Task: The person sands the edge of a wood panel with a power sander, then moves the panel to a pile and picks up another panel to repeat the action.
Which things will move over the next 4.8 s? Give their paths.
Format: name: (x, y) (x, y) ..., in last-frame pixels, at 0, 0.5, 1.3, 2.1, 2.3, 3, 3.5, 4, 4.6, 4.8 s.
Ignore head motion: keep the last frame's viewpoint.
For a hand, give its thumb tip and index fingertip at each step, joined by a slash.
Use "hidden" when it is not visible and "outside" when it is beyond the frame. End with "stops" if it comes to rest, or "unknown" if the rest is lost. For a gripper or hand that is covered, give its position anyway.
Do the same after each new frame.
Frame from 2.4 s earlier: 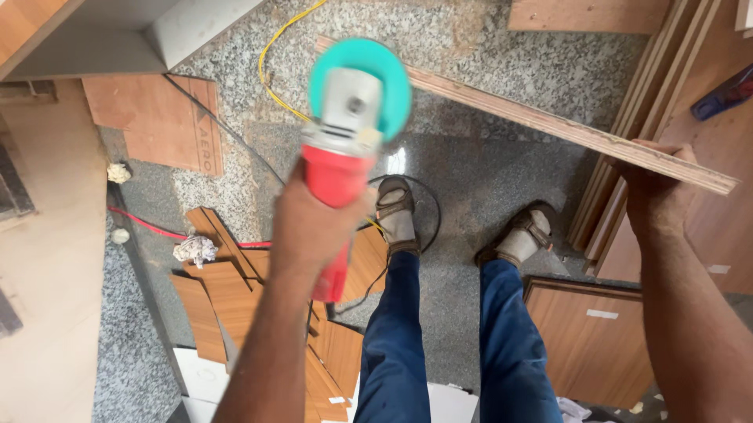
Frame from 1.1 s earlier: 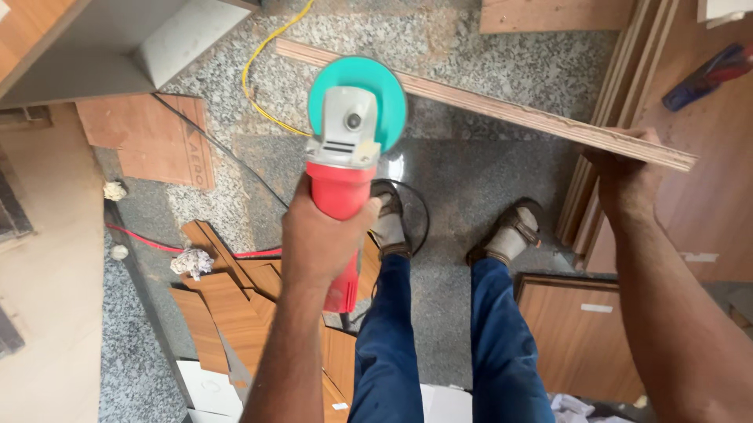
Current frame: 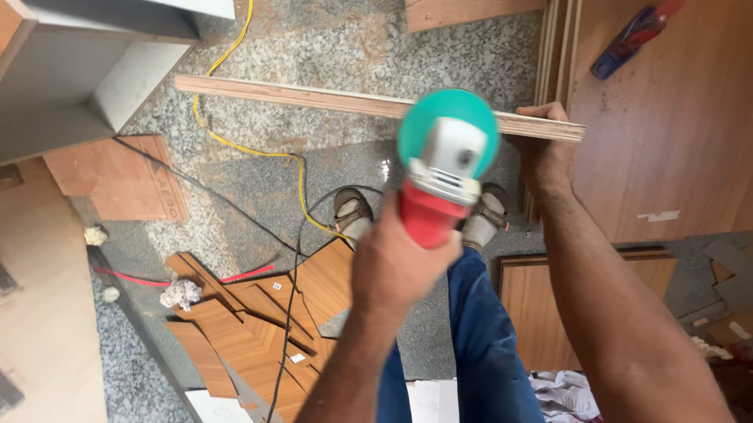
red power sander with teal disc: (434, 207) (407, 197) (483, 199) (387, 188) (344, 186) (165, 249) (96, 326) (85, 360) (193, 305) (220, 284)
plywood panel with white laminate face: (380, 107) (363, 103) (354, 109) (406, 117) (427, 111) (442, 98) (422, 114) (276, 104) (398, 129) (391, 115)
left hand: (454, 233)/(413, 195) (443, 222)/(401, 188) (510, 226)/(462, 186) (415, 214)/(370, 185) (374, 209)/(333, 182) (210, 254)/(182, 236) (136, 329)/(115, 315) (130, 357)/(107, 340) (231, 304)/(203, 288) (259, 287)/(227, 263)
right hand: (513, 120)/(524, 120) (500, 125)/(519, 116) (510, 126)/(519, 127) (560, 115)/(541, 118) (570, 111)/(551, 116) (414, 137)/(438, 63) (282, 94)/(301, 78) (414, 126)/(411, 90) (526, 148)/(524, 124) (523, 136)/(524, 109)

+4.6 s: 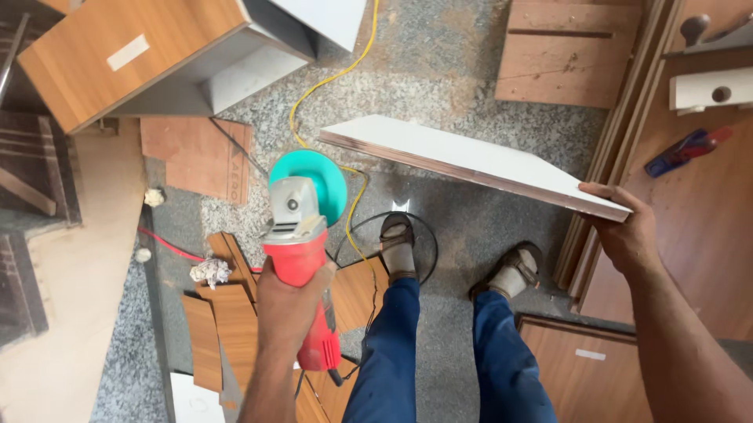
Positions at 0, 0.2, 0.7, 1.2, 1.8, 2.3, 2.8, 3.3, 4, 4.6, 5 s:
red power sander with teal disc: (298, 255) (329, 243) (462, 212) (391, 189) (410, 193) (323, 163) (348, 179) (327, 169) (339, 175) (377, 186) (397, 193)
plywood panel with white laminate face: (473, 165) (471, 152) (484, 137) (493, 139) (503, 139) (504, 138) (506, 143) (500, 138) (499, 140) (499, 139) (488, 134)
left hand: (329, 263)/(306, 244) (361, 253)/(334, 229) (477, 237)/(445, 206) (417, 209)/(386, 183) (429, 219)/(397, 193) (351, 183)/(330, 166) (374, 197)/(348, 170) (356, 190)/(332, 167) (367, 192)/(345, 168) (399, 209)/(372, 182) (420, 214)/(390, 185)
right hand: (580, 205)/(582, 186) (578, 195)/(584, 175) (590, 170)/(603, 166) (596, 172)/(611, 169) (601, 171)/(616, 170) (604, 170)/(617, 169) (601, 174)/(617, 169) (602, 173)/(618, 165) (598, 172)/(614, 166) (594, 173)/(608, 168) (589, 169)/(604, 162)

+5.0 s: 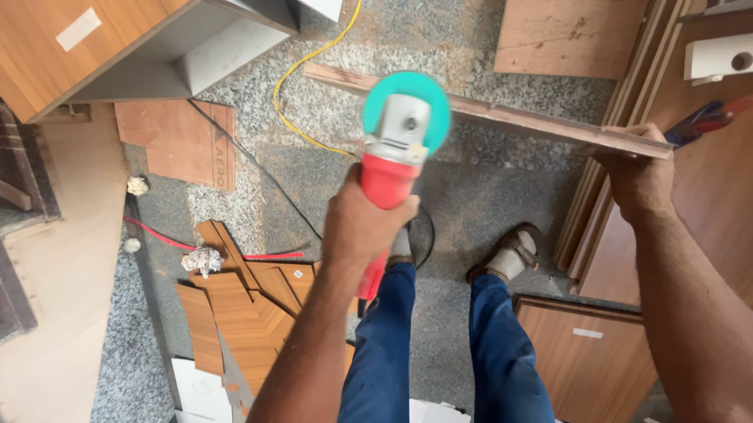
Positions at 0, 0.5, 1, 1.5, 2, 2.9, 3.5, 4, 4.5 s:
red power sander with teal disc: (388, 177) (384, 172) (393, 171) (367, 172) (369, 174) (317, 148) (414, 169) (480, 189) (518, 191)
plywood panel with white laminate face: (488, 112) (476, 112) (482, 114) (489, 116) (482, 114) (495, 111) (479, 107) (460, 101) (464, 97)
left hand: (413, 199)/(382, 170) (417, 192)/(384, 166) (421, 192)/(388, 161) (396, 189)/(366, 163) (401, 189)/(371, 167) (350, 166)/(329, 148) (447, 193)/(412, 166) (504, 216)/(464, 184) (543, 220)/(501, 187)
right hand: (596, 146)/(613, 138) (589, 142)/(604, 137) (593, 147)/(609, 142) (599, 146)/(614, 141) (590, 144)/(606, 137) (604, 142)/(618, 138) (606, 130)/(610, 129) (603, 125)/(601, 129) (611, 122)/(602, 127)

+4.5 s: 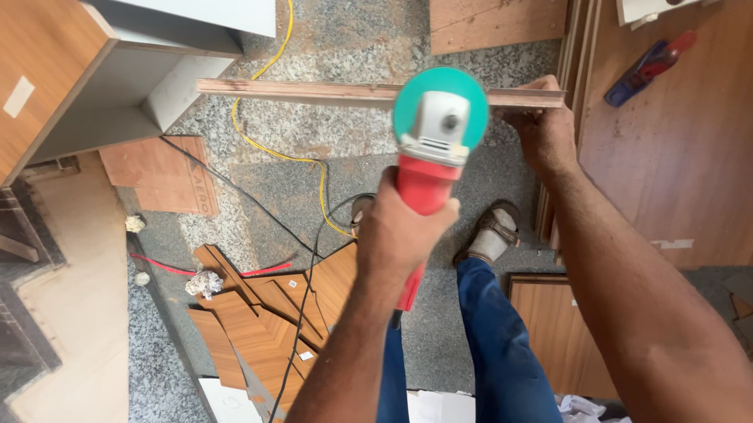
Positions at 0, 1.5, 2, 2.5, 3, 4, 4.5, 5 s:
red power sander with teal disc: (426, 179) (486, 156) (473, 165) (439, 167) (453, 162) (489, 147) (479, 159) (439, 161)
plywood panel with white laminate face: (380, 93) (361, 97) (357, 95) (362, 93) (360, 94) (358, 90) (357, 94) (353, 97)
left hand: (452, 204)/(413, 177) (510, 189)/(463, 153) (501, 196)/(455, 159) (472, 193)/(426, 161) (485, 191)/(440, 157) (511, 187)/(463, 147) (502, 195)/(455, 158) (473, 187)/(427, 159)
right hand: (527, 91)/(521, 97) (506, 105)/(511, 91) (516, 103)/(511, 100) (497, 110)/(507, 99) (512, 99)/(512, 102) (507, 105)/(503, 101) (522, 96)/(506, 101) (493, 113)/(504, 100)

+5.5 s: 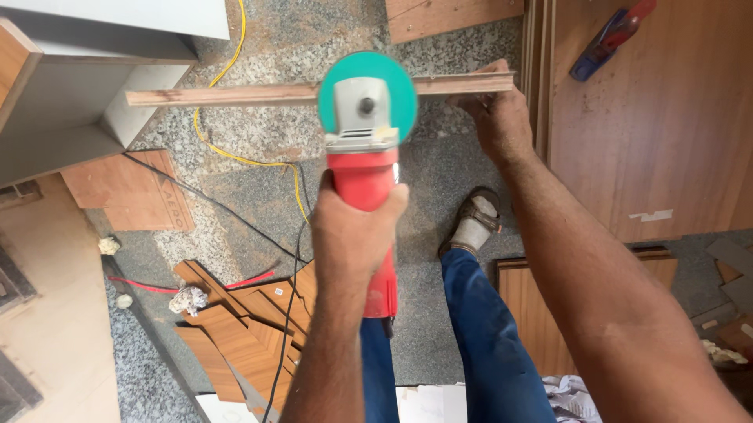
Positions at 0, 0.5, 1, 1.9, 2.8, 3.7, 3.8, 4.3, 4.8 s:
red power sander with teal disc: (362, 175) (377, 172) (396, 172) (360, 176) (313, 171) (381, 183) (349, 178) (330, 193) (284, 191)
plywood panel with white laminate face: (315, 93) (326, 91) (324, 92) (320, 97) (340, 98) (344, 104) stops
left hand: (405, 186)/(363, 166) (413, 187)/(370, 166) (425, 197)/(383, 177) (404, 187)/(361, 165) (348, 186)/(312, 167) (409, 203)/(368, 180) (383, 196)/(344, 177) (365, 202)/(328, 183) (321, 203)/(293, 185)

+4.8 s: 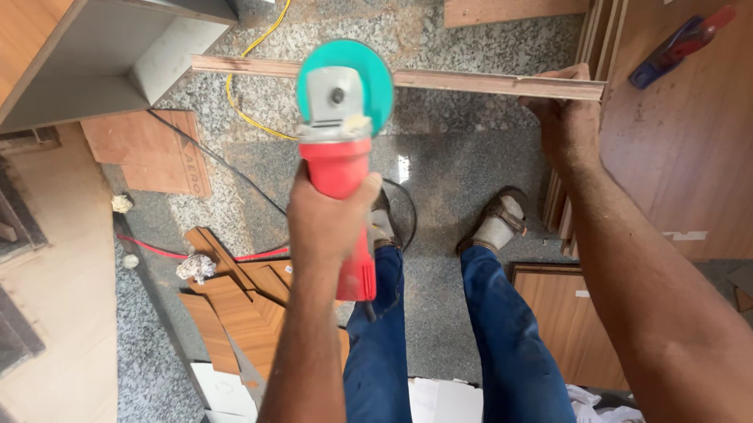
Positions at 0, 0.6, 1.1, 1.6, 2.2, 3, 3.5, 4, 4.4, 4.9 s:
red power sander with teal disc: (337, 162) (416, 177) (456, 181) (446, 178) (477, 158) (511, 155) (382, 153) (482, 169) (456, 166) (528, 163)
plywood panel with white laminate face: (399, 78) (390, 73) (382, 76) (381, 70) (377, 70) (382, 77) (392, 78) (393, 81) (386, 77) (379, 80)
left hand: (377, 179)/(345, 158) (448, 201)/(406, 171) (482, 205)/(438, 175) (480, 201)/(435, 171) (513, 189)/(461, 155) (533, 191)/(483, 154) (424, 172)/(383, 146) (511, 195)/(464, 164) (494, 190)/(444, 161) (546, 198)/(497, 163)
right hand: (527, 96)/(544, 84) (527, 92)/(544, 81) (524, 99)/(542, 84) (531, 95)/(543, 80) (545, 90)/(541, 82) (565, 82)/(545, 87) (527, 96)/(545, 84) (543, 97)/(552, 86) (530, 100)/(548, 86) (534, 104)/(537, 104)

